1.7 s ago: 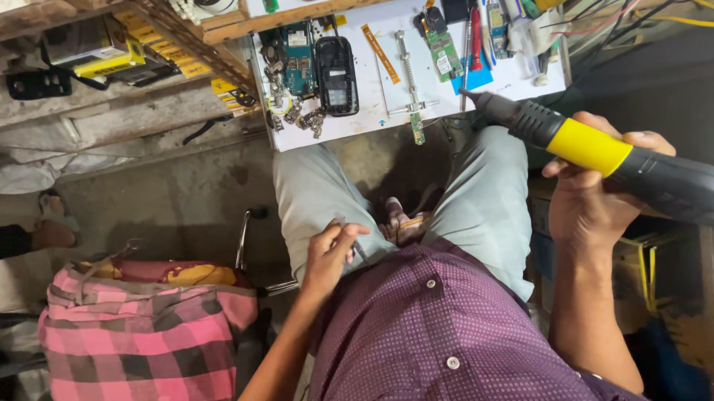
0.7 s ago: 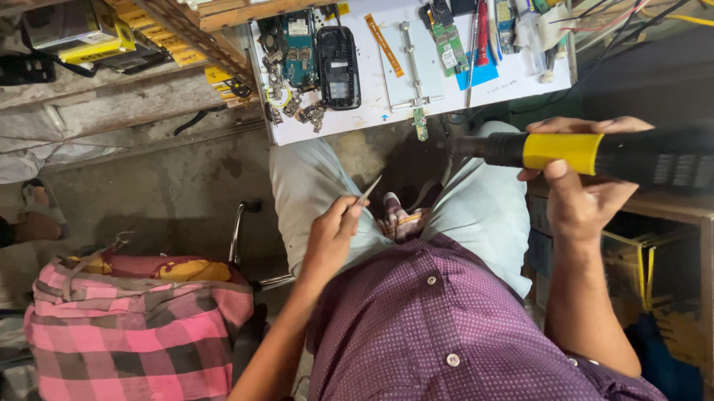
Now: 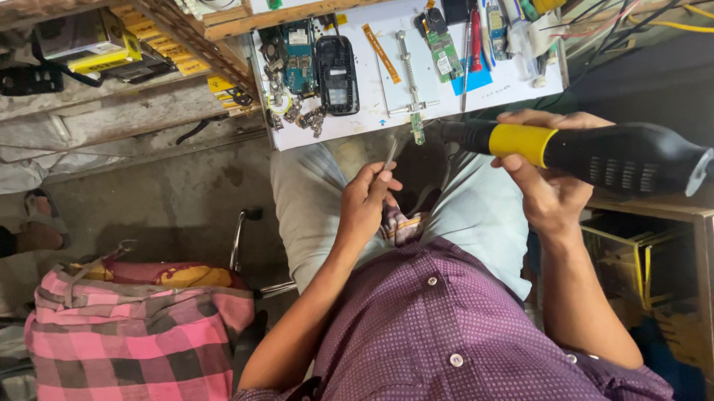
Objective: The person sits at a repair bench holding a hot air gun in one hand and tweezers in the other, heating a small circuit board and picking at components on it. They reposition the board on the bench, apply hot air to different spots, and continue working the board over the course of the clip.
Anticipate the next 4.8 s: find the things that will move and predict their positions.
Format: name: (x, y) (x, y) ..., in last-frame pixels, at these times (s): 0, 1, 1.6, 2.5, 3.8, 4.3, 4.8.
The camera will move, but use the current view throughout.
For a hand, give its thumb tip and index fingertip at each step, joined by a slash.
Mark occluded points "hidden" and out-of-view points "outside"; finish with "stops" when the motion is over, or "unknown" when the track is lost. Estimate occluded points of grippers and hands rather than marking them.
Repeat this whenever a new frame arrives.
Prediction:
black and yellow hot air gun: (535, 146) (480, 83) (470, 89) (464, 96) (444, 90) (438, 88) (430, 87)
metal tweezers: (388, 162) (389, 161) (386, 162) (380, 166) (375, 166) stops
left hand: (387, 172)/(393, 166) (386, 173)/(391, 165) (383, 174)/(387, 168) (377, 181)/(383, 171) (372, 177)/(377, 173) stops
right hand: (509, 157)/(560, 126) (454, 101)/(479, 65) (445, 102)/(470, 68) (441, 106)/(461, 77) (419, 101)/(441, 78) (412, 102)/(431, 81) (405, 101)/(417, 76)

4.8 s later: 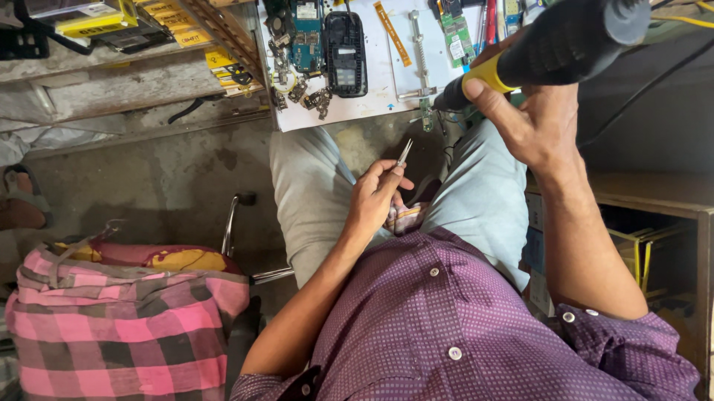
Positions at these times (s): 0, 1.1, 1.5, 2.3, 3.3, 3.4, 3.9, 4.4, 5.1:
black and yellow hot air gun: (500, 72) (536, 87) (554, 116) (528, 93) (531, 88) (530, 87) (529, 84) (526, 83) (523, 83)
right hand: (467, 87)/(485, 59) (510, 93)/(564, 41) (524, 116)/(558, 95) (494, 98)/(521, 83) (498, 93)/(526, 76) (499, 94)/(526, 76) (500, 95)/(526, 73) (494, 90)/(516, 75) (490, 89)/(513, 74)

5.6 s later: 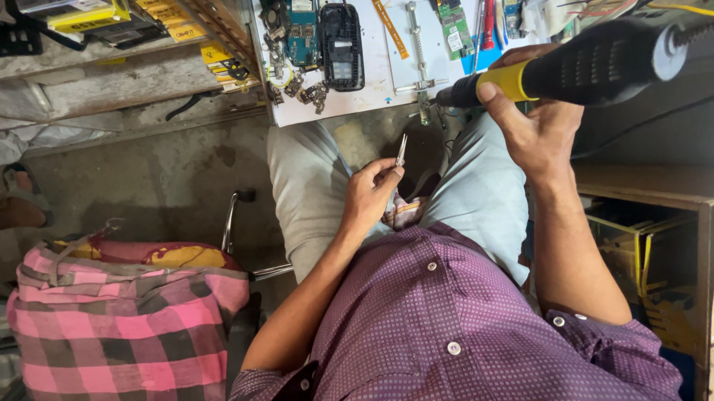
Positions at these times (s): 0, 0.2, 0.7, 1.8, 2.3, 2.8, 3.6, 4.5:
black and yellow hot air gun: (517, 81) (514, 83) (495, 80) (469, 82) (473, 79) (472, 78) (478, 80) (497, 80)
right hand: (482, 87)/(505, 73) (480, 90)/(501, 76) (464, 95)/(483, 77) (436, 100)/(458, 79) (444, 98)/(462, 74) (444, 95)/(462, 74) (449, 100)/(470, 79) (467, 94)/(489, 70)

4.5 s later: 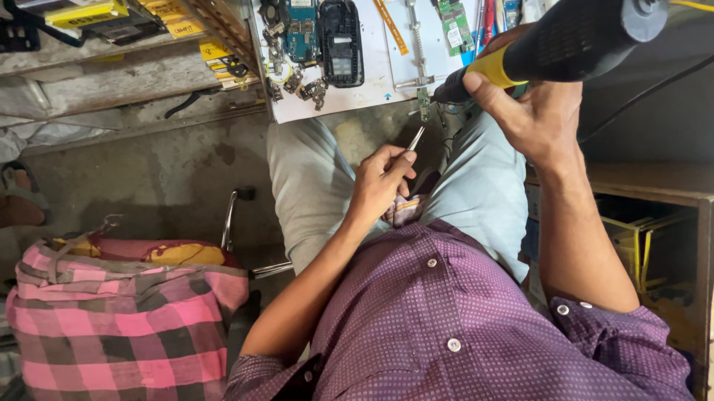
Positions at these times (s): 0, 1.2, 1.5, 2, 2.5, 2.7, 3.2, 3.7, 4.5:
black and yellow hot air gun: (502, 66) (506, 63) (516, 58) (508, 64) (515, 61) (510, 61) (504, 68) (491, 60) (485, 57)
metal tweezers: (413, 144) (414, 131) (416, 138) (416, 133) (400, 130) (397, 127) (388, 125) (394, 158) (401, 156)
small narrow green circuit board: (424, 105) (424, 105) (424, 105) (424, 105) (414, 103) (413, 102) stops
left hand: (410, 154)/(411, 158) (414, 138)/(415, 146) (415, 147)/(414, 157) (414, 140)/(416, 149) (397, 137)/(398, 145) (393, 134)/(394, 143) (386, 132)/(387, 139) (390, 167)/(391, 170) (395, 163)/(402, 164)
right hand: (472, 81)/(493, 56) (472, 73)/(492, 50) (485, 71)/(503, 55) (482, 81)/(501, 59) (484, 73)/(511, 45) (477, 72)/(503, 49) (472, 78)/(501, 46) (459, 73)/(478, 57) (454, 70)/(472, 54)

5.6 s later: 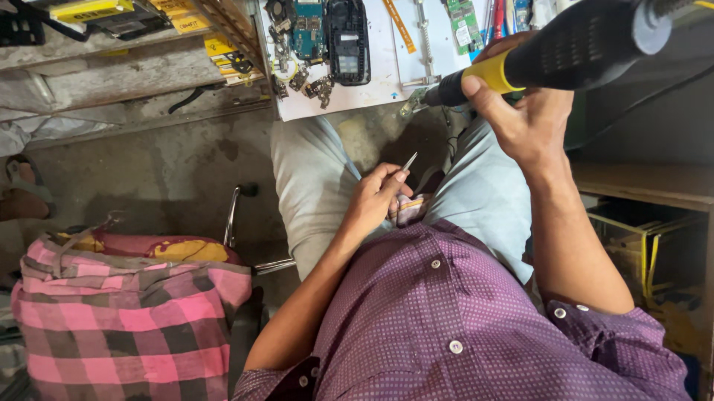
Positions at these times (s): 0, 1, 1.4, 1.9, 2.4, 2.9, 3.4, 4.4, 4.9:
black and yellow hot air gun: (500, 74) (576, 182) (643, 117) (578, 148) (493, 149) (486, 147) (486, 148) (468, 142) (453, 131)
metal tweezers: (406, 166) (546, 160) (607, 107) (536, 156) (412, 146) (443, 124) (446, 124) (413, 166) (398, 150)
small narrow green circuit board: (412, 105) (412, 105) (412, 105) (412, 105) (412, 105) (426, 102) (424, 102) (417, 106) (417, 106)
left hand: (403, 176)/(406, 176) (580, 195)/(562, 182) (647, 144)/(638, 85) (554, 170)/(551, 139) (410, 152)/(421, 150) (445, 130)/(446, 139) (447, 130)/(447, 143) (415, 172)/(416, 163) (399, 161)/(402, 153)
right hand: (468, 83)/(488, 64) (546, 177)/(583, 172) (549, 228)/(580, 221) (528, 171)/(567, 138) (469, 168)/(482, 142) (470, 168)/(482, 146) (471, 167)/(484, 146) (451, 156)/(455, 141) (437, 130)/(447, 116)

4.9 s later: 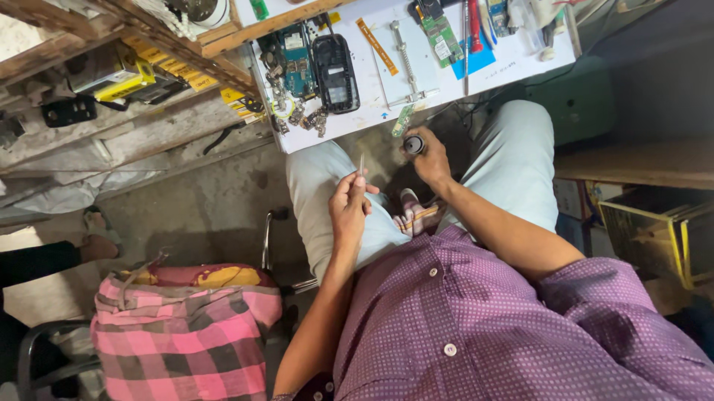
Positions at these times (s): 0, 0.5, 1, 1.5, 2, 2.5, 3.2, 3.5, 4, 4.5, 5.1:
black and yellow hot air gun: (414, 145) (421, 126) (418, 123) (419, 115) (427, 101) (430, 104) stops
metal tweezers: (360, 170) (376, 165) (381, 164) (385, 105) (407, 72) (412, 78) (410, 87) (410, 87) (408, 91) (408, 94) (408, 98)
left hand: (360, 180)/(366, 172) (376, 176)/(380, 167) (381, 169)/(384, 164) (388, 114)/(381, 101) (405, 81)/(400, 71) (405, 90)/(402, 75) (403, 100)/(398, 88) (402, 100)/(397, 88) (401, 102)/(396, 90) (402, 104)/(395, 93) (402, 107)/(397, 97)
right hand: (399, 146)/(406, 133) (404, 134)/(408, 116) (403, 132)/(406, 111) (406, 126)/(410, 98) (414, 114)/(420, 92) (418, 115)/(425, 85) (419, 116)/(424, 87) stops

